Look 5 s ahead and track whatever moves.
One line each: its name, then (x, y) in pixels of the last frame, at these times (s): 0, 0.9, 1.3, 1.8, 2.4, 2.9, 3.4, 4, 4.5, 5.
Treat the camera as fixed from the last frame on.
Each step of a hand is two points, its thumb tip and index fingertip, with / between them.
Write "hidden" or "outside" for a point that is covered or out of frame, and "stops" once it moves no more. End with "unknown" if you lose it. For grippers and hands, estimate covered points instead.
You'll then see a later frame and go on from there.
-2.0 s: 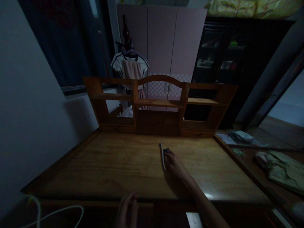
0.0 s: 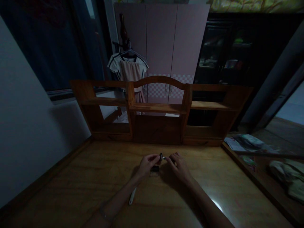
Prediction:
white toothbrush: (134, 191) (134, 191) (134, 191) (134, 191) (134, 191) (134, 191) (134, 191) (134, 191) (134, 191) (139, 178)
black and silver razor handle: (168, 160) (169, 161) (168, 164) (170, 162) (176, 157) (176, 157) (176, 157) (174, 159) (172, 160) (167, 162)
small dark razor blade cartridge: (161, 156) (162, 156) (160, 160) (160, 162) (155, 165) (157, 169) (158, 168) (158, 168) (157, 167) (155, 168)
left hand: (160, 157)/(162, 157) (158, 156)/(161, 156) (160, 157)/(162, 157) (160, 159)/(162, 158) (154, 164)/(156, 162) (155, 169)/(157, 170) (157, 170)/(158, 171) (157, 172)/(158, 172) (156, 171)/(157, 164) (138, 180)/(136, 183)
right hand: (168, 159)/(169, 163) (167, 161)/(168, 166) (166, 164)/(168, 171) (168, 161)/(171, 169) (174, 156)/(176, 163) (174, 157)/(176, 164) (173, 157)/(174, 163) (171, 158)/(172, 164) (170, 160)/(172, 165) (168, 165)/(167, 164)

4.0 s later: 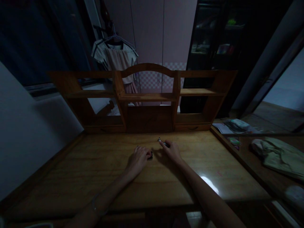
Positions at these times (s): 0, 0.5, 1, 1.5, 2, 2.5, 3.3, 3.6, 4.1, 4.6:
white toothbrush: (129, 173) (129, 173) (133, 162) (141, 136) (140, 137) (143, 138) (144, 137) (143, 140) (141, 137) (145, 140)
black and silver razor handle: (164, 143) (163, 145) (158, 146) (162, 140) stops
left hand: (149, 156)/(151, 156) (149, 155)/(150, 149) (132, 164)/(130, 166) (138, 141)/(141, 135) (139, 143)/(142, 135) (141, 144)/(144, 135) (142, 144)/(144, 136) (142, 144)/(145, 137) (140, 143)/(142, 135) (142, 145)/(145, 137)
right hand: (162, 143)/(163, 148) (160, 144)/(163, 149) (159, 148)/(158, 148) (163, 142)/(161, 139) (164, 141)/(163, 141) (164, 143)/(163, 141) (166, 140)/(163, 145) stops

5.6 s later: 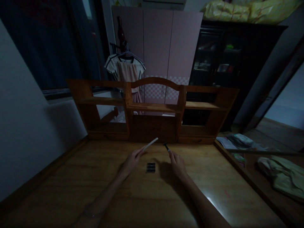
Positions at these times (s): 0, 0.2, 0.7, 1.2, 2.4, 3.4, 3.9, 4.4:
left hand: (143, 152)/(146, 147) (145, 154)/(148, 148) (144, 154)/(148, 147) (143, 153)/(147, 147) (144, 153)/(145, 156) (143, 152)/(143, 156) (145, 154)/(146, 157) (148, 156)/(147, 162)

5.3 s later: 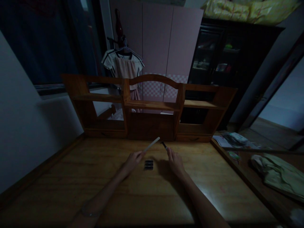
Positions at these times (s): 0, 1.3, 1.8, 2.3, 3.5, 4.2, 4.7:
white toothbrush: (146, 149) (148, 146) (150, 148) (150, 146) (150, 145) (153, 147) (152, 147)

